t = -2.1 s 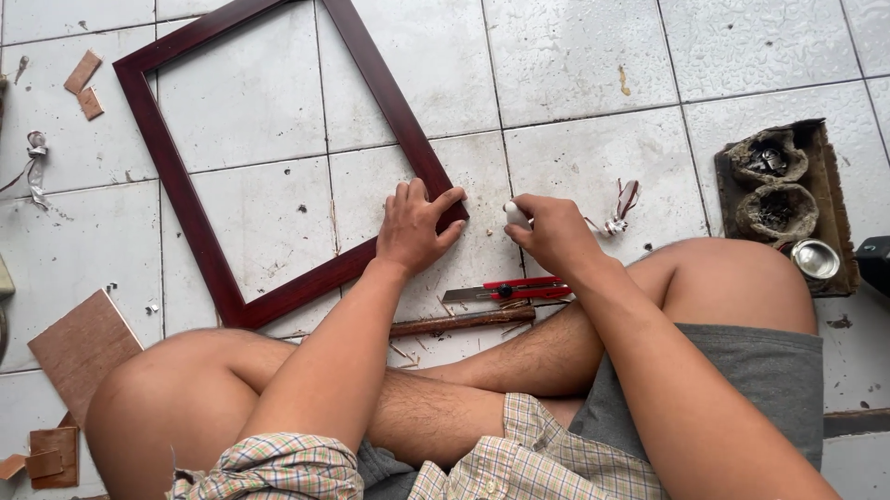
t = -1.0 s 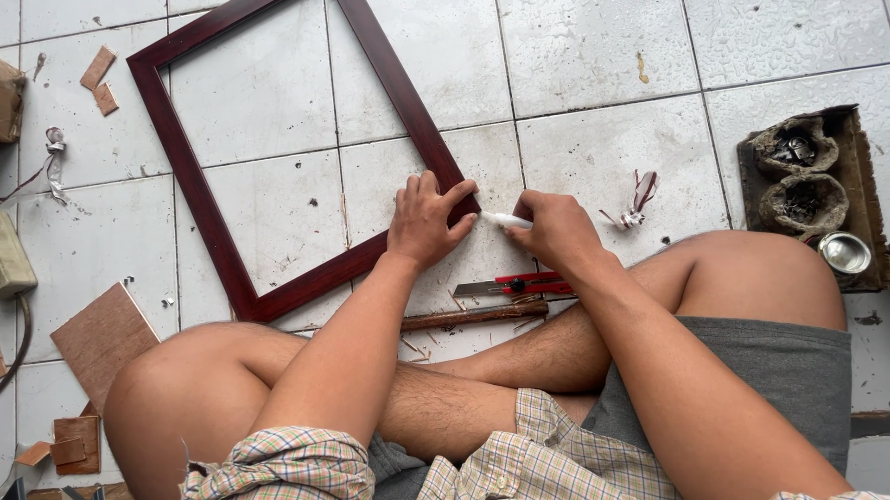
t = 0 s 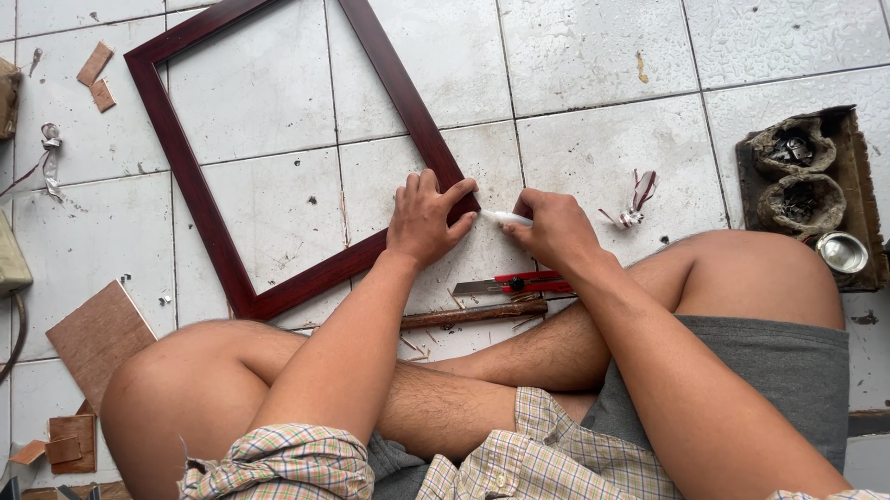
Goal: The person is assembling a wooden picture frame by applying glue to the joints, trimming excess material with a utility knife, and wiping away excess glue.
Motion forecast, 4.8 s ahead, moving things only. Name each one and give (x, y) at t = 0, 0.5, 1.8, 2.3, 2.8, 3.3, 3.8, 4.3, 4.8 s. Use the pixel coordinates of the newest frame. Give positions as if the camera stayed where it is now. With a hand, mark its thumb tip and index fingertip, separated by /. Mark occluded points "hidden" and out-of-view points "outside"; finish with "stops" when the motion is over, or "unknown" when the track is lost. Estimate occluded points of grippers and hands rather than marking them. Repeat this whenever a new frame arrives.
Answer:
small white glue bottle: (509, 219) (510, 218) (576, 182) (561, 184) stops
left hand: (468, 216)/(469, 185) (467, 215)/(470, 184) (473, 212)/(477, 184) (472, 213)/(474, 184) (472, 213)/(476, 180) (474, 208)/(468, 184) (477, 209)/(468, 185) (483, 206)/(459, 170) (291, 128)/(333, 165)
right hand: (514, 232)/(519, 222) (514, 231)/(519, 221) (581, 202)/(599, 154) (515, 204)/(498, 208) (519, 206)/(516, 201) (520, 225)/(522, 221) (526, 227)/(527, 224) (531, 211)/(533, 217) (534, 196)/(528, 229)

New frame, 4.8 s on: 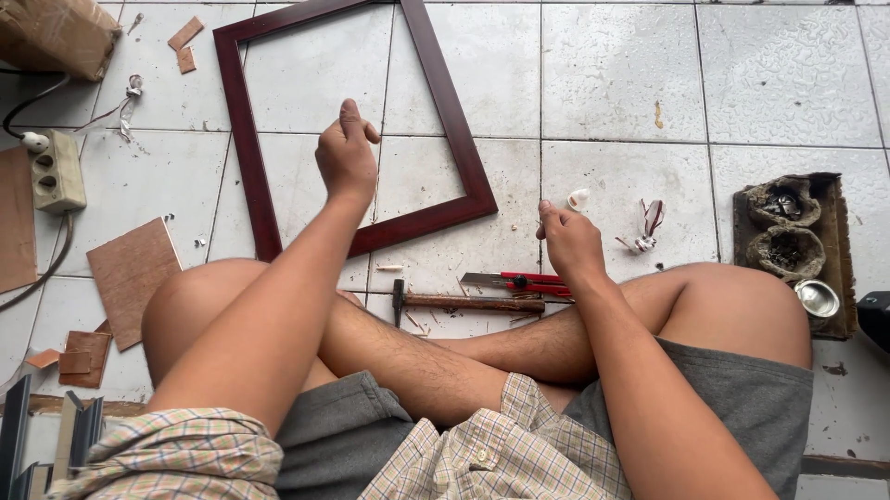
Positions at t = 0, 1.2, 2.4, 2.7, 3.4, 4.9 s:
dark red wooden picture frame: (355, 121) (421, 105) (427, 93) (402, 96) (397, 91) (394, 92)
left hand: (343, 104)/(372, 145) (402, 223)/(441, 206) (401, 217)/(373, 215) (411, 231)/(387, 237) (459, 248)/(458, 208) (483, 234)/(467, 247)
right hand: (548, 207)/(537, 237) (525, 206)/(511, 221) (507, 212)/(513, 204) (502, 201)/(510, 189) (515, 196)/(517, 220) (535, 199)/(534, 226)

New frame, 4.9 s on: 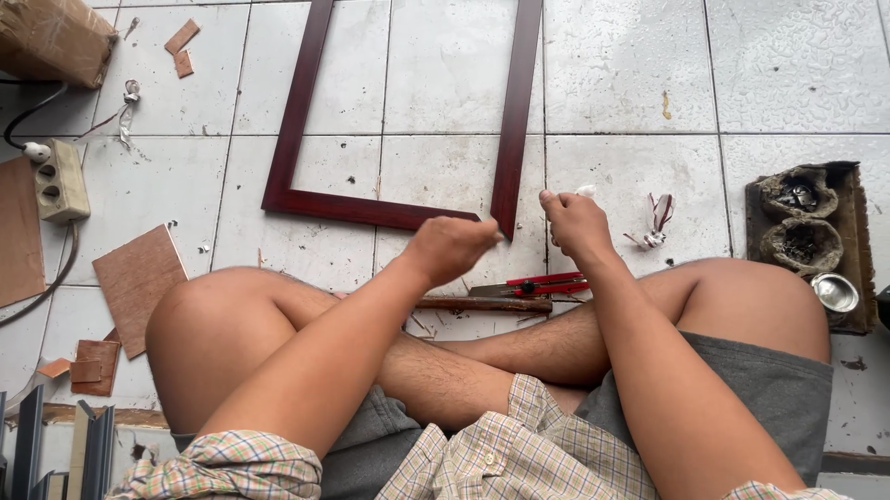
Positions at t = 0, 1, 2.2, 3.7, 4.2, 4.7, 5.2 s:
dark red wooden picture frame: (405, 92) (400, 92) (390, 94) (385, 93) (375, 88) stops
small white glue bottle: (587, 192) (587, 192) (587, 192) (587, 192) (587, 192) (587, 192) (536, 241)
left hand: (497, 232)/(482, 245) (473, 244)/(458, 211) (471, 241)/(469, 211) (472, 242)/(476, 189) (473, 237)/(496, 204) (477, 236)/(498, 210) (476, 234)/(498, 212)
right hand: (549, 195)/(548, 222) (507, 203)/(515, 200) (498, 200)/(506, 195) (492, 200)/(506, 197) (497, 221)/(509, 215) (599, 211)/(627, 191) (530, 249)/(533, 241)

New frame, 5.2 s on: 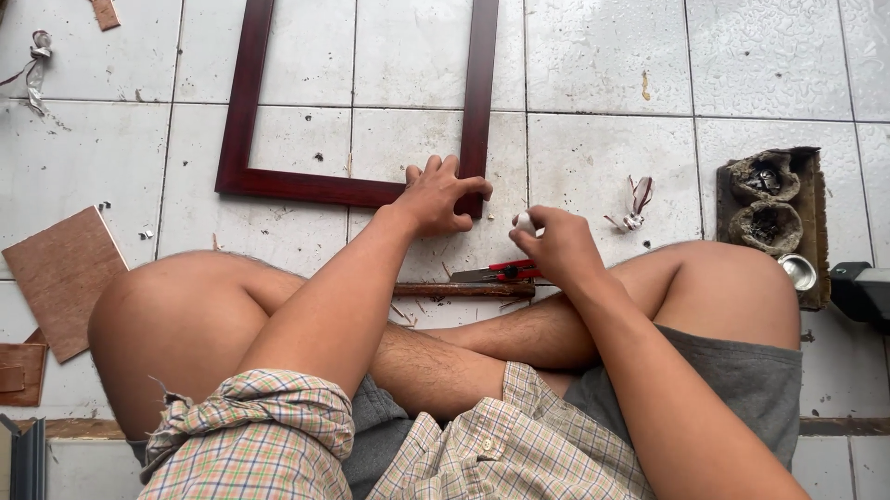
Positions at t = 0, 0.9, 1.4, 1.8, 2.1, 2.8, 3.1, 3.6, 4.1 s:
small white glue bottle: (526, 224) (499, 236) (500, 234) (501, 233) (500, 232) (500, 233) (516, 229) (561, 185) (558, 187)
right hand: (519, 232)/(521, 224) (498, 252)/(513, 247) (501, 250)/(513, 246) (501, 248)/(514, 244) (501, 249)/(513, 244) (503, 247)/(514, 242) (513, 242)/(524, 234) (552, 197)/(565, 180) (515, 218)/(514, 210)

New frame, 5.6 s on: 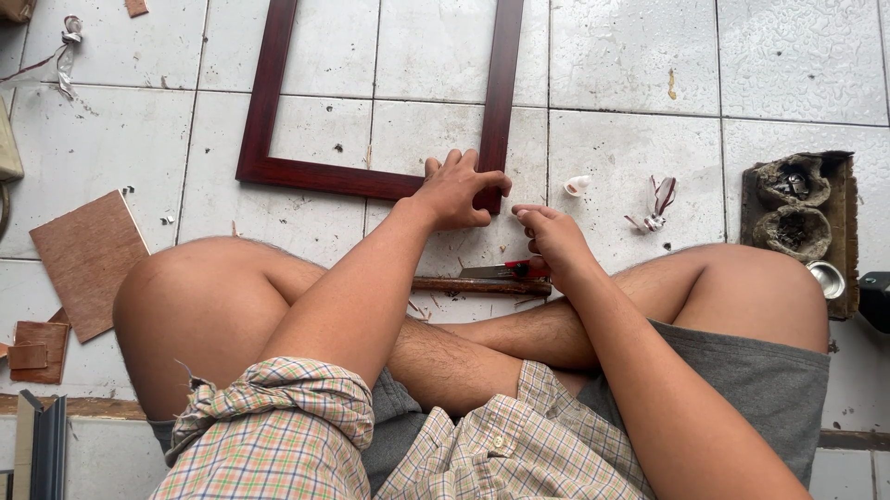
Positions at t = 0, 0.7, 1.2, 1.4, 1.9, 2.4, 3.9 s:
right hand: (519, 214)/(513, 211) (566, 185)/(541, 210) stops

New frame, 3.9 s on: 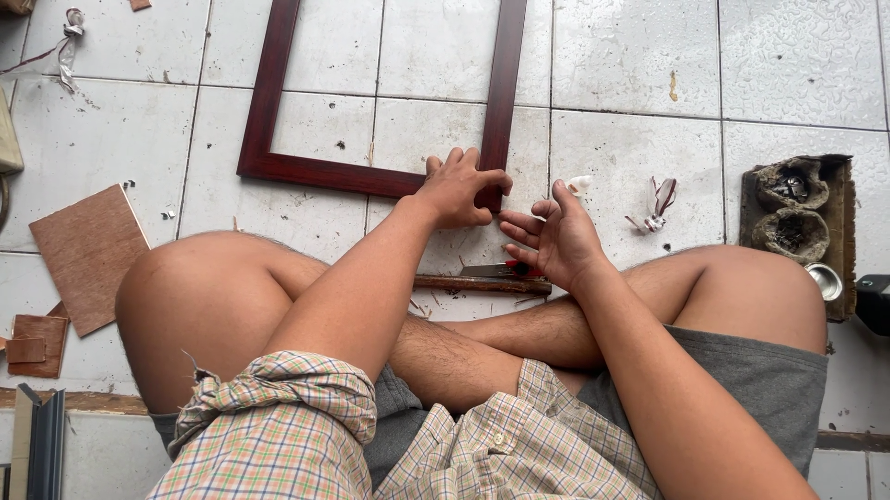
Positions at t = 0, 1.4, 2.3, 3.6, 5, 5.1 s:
dark red wooden picture frame: (384, 51) (384, 53) (387, 40) (455, 44) stops
left hand: (481, 212)/(502, 188) (480, 214)/(503, 190) (509, 211)/(506, 176) (412, 147)/(338, 154) (410, 152)/(338, 142) (410, 152)/(338, 142)
right hand: (562, 182)/(541, 209) (560, 186)/(538, 210) (561, 186)/(550, 199) (533, 188)/(521, 197) (502, 178)/(498, 179) (496, 182)/(495, 180)

